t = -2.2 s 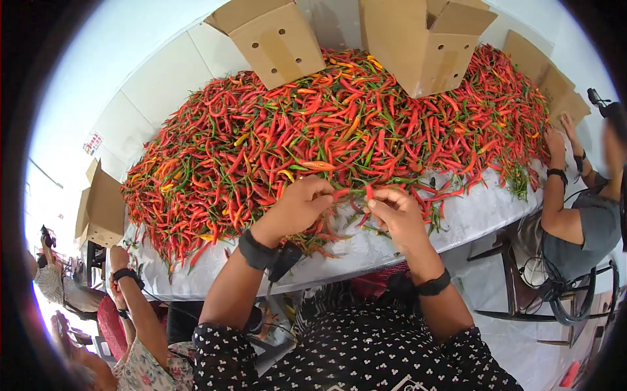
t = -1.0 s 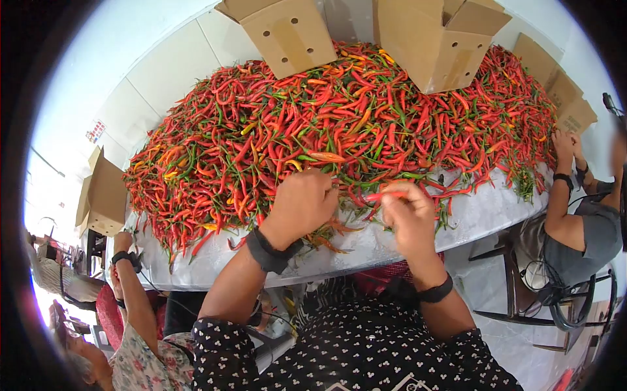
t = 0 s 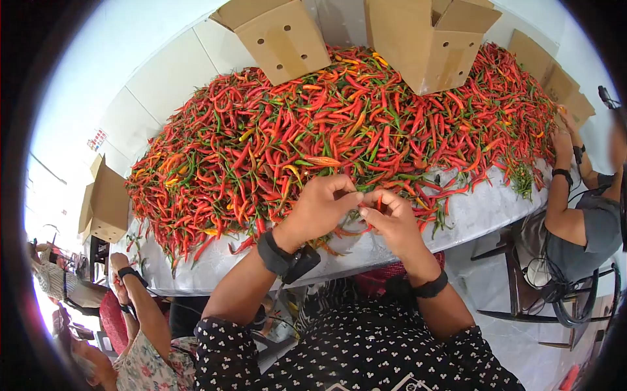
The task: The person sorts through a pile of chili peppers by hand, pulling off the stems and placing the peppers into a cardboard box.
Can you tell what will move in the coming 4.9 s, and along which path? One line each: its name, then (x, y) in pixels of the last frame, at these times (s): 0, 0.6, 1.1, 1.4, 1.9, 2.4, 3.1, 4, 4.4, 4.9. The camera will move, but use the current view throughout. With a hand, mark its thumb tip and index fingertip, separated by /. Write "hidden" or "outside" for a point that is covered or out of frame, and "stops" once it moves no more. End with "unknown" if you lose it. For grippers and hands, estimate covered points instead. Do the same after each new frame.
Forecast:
bunch of red chili peppers: (382, 207) (427, 223) (422, 199) (427, 209) (418, 218) (407, 211) (390, 199) (393, 211) (393, 200) (396, 199)
red chili pepper: hidden hidden hidden hidden (396, 192) (342, 185) (376, 191) hidden hidden hidden
orange-red chili pepper: hidden hidden hidden hidden hidden hidden hidden (377, 184) (389, 191) (390, 192)
left hand: (359, 196)/(352, 201) (329, 186)/(321, 188) (385, 204)/(382, 196) (390, 197)/(389, 187) (384, 202)/(376, 195) (334, 197)/(332, 190) (365, 199)/(358, 193) (365, 192)/(363, 183) (366, 193)/(367, 183) (376, 201)/(370, 196)
right hand: (362, 209)/(362, 204) (431, 209)/(426, 205) (428, 184)/(426, 181) (435, 194)/(436, 190) (418, 195)/(416, 195) (382, 186)/(383, 190) (384, 193)/(382, 192) (389, 188)/(388, 186) (397, 185)/(396, 187) (396, 188)/(397, 191)

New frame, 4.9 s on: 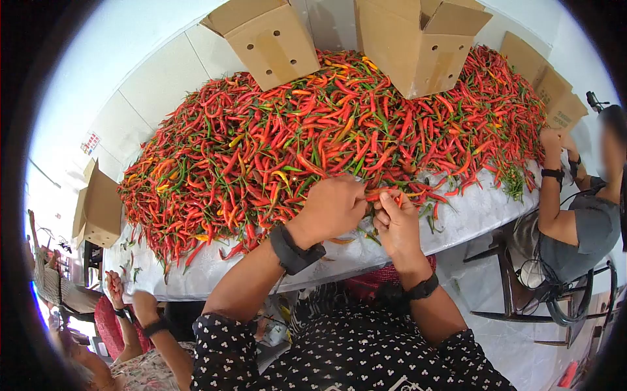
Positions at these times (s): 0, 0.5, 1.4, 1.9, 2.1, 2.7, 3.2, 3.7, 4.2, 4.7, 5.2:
bunch of red chili peppers: (384, 203) (405, 208) (400, 211) (384, 216) (384, 216) (382, 219) (379, 214) (378, 211) (385, 217) (387, 220) (380, 227)
red chili pepper: hidden hidden hidden hidden hidden (340, 173) (363, 205) (364, 204) hidden hidden hidden
left hand: (363, 206)/(358, 202) (355, 205)/(350, 203) (336, 199)/(335, 200) (334, 186)/(333, 186) (331, 190)/(333, 186) (336, 183)/(330, 173) (346, 212)/(346, 204) (328, 195)/(320, 196) (326, 174)/(329, 167) (338, 181)/(342, 178) (347, 180)/(344, 183)
right hand: (383, 193)/(385, 196) (418, 191)/(410, 195) (405, 189)/(403, 194) (385, 195)/(385, 200) (386, 195)/(385, 200) (382, 198)/(381, 200) (378, 196)/(375, 196) (376, 201)/(375, 202) (398, 191)/(389, 205) (396, 192)/(389, 206) (375, 200)/(371, 197)

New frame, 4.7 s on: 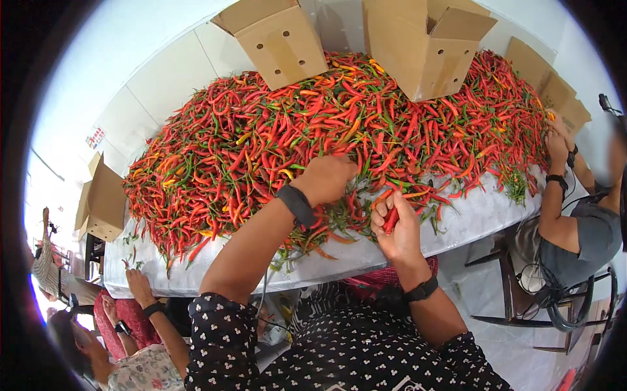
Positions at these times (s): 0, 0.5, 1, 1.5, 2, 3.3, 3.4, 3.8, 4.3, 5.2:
bunch of red chili peppers: (391, 220) (385, 226) (368, 218) (374, 211) (378, 216) (366, 218) (371, 219) (376, 211) (349, 173) (353, 165)
red chili pepper: hidden (358, 195) (346, 218) (369, 196) hidden hidden hidden hidden hidden hidden
left hand: (343, 180)/(348, 178) (353, 179)/(350, 182) (340, 206)/(340, 215) (344, 179)/(335, 177) (354, 177)/(345, 170) (315, 186)/(322, 179) (315, 190)/(323, 182) (285, 193)/(282, 187) (293, 206)/(292, 195) (299, 174)/(297, 175)
right hand: (400, 192)/(394, 206) (380, 199)/(376, 197) (347, 226)/(344, 218) (374, 194)/(367, 180) (375, 192)/(376, 190) (360, 192)/(355, 188) (367, 190)/(363, 186) (366, 183)/(361, 181) (335, 142)/(329, 141) (334, 153)/(329, 153)

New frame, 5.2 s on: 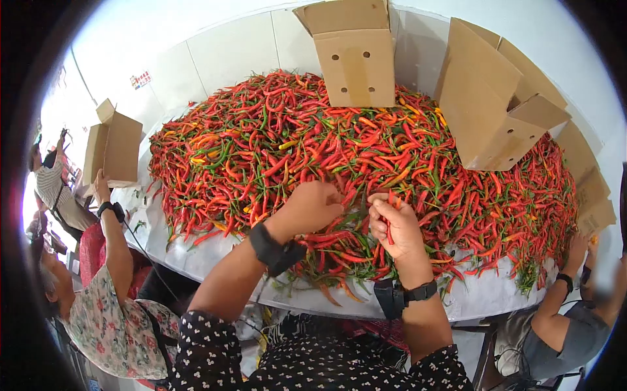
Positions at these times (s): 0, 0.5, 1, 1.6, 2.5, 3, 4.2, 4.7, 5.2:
bunch of red chili peppers: (391, 220) (383, 223) (390, 221) (385, 227) (380, 245) (381, 232) (372, 259) (368, 263) (363, 266)
long red chili pepper: hidden hidden hidden (362, 218) (370, 235) (375, 220) hidden hidden hidden
left hand: (334, 208)/(332, 207) (338, 199)/(333, 197) (349, 196)/(339, 190) (364, 201)/(365, 204) (359, 210)/(358, 211) (345, 199)/(338, 203) (315, 206)/(306, 203) (337, 231)/(333, 227) (340, 244)/(338, 241)
right hand: (377, 201)/(372, 199) (381, 199)/(376, 202) (394, 195)/(387, 199) (370, 204)/(371, 201) (366, 213)/(362, 219) (377, 201)/(368, 208) (378, 227)/(374, 234) (373, 229)/(369, 230) (357, 235)/(361, 234)

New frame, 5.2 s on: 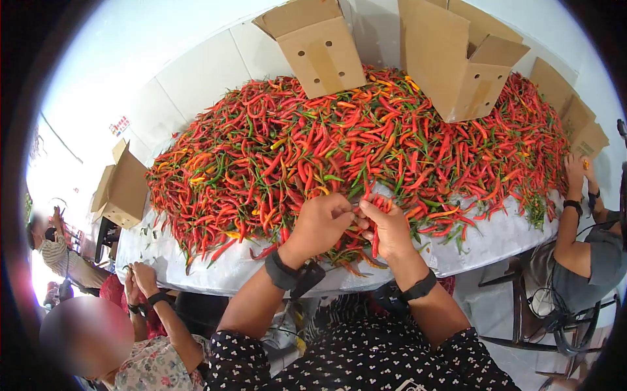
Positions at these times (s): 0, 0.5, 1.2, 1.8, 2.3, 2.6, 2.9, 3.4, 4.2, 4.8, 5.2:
bunch of red chili peppers: (376, 231) (375, 231) (389, 224) (387, 223) (387, 224) (387, 225) (381, 224) (380, 228) (383, 228) (383, 226) (376, 222)
red chili pepper: hidden hidden hidden hidden hidden hidden (320, 210) (363, 205) hidden hidden hidden
left hand: (349, 216)/(347, 214) (345, 201)/(341, 204) (356, 230)/(362, 215) (330, 202)/(329, 190) (325, 201)/(332, 195) (316, 211)/(320, 205) (323, 195)/(321, 191) (364, 194)/(359, 191) (325, 208)/(331, 202) (321, 213)/(324, 206) (336, 209)/(332, 207)
right hand: (362, 203)/(366, 202) (367, 199)/(372, 200) (391, 191)/(388, 192) (386, 193)/(384, 193) (389, 191)/(386, 195) (390, 190)/(384, 197) (377, 198)/(372, 199) (363, 208)/(365, 209) (378, 195)/(377, 199) (378, 195)/(377, 199) (357, 203)/(357, 198)

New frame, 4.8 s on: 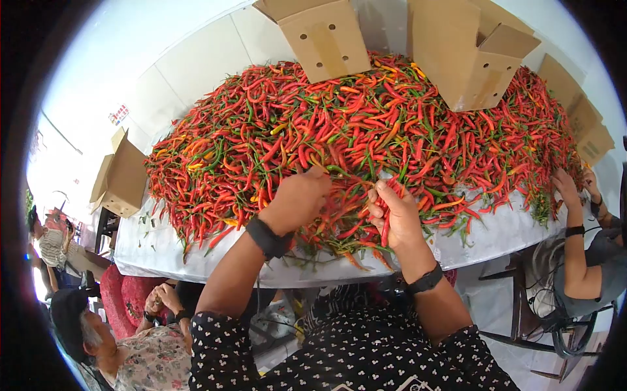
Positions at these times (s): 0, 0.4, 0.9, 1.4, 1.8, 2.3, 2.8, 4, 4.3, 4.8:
bunch of red chili peppers: (386, 215) (378, 210) (386, 207) (528, 56) (489, 28) hidden hidden hidden hidden hidden
red chili pepper: hidden hidden hidden hidden hidden hidden hidden (380, 196) (382, 194) (390, 185)
left hand: (321, 200)/(325, 193) (337, 196)/(333, 195) (353, 200)/(350, 201) (318, 208)/(315, 210) (310, 225)/(310, 225) (310, 180)/(313, 173) (311, 192)/(312, 179) (308, 206)/(314, 190) (314, 207)/(318, 192) (311, 189)/(310, 188)
right hand: (381, 183)/(381, 187) (360, 190)/(359, 185) (373, 176)/(369, 183) (534, 19)/(524, 27) outside (390, 274)/(383, 260) (370, 209)/(365, 199) (386, 183)/(382, 182) (386, 185)/(393, 170) (365, 204)/(361, 194)

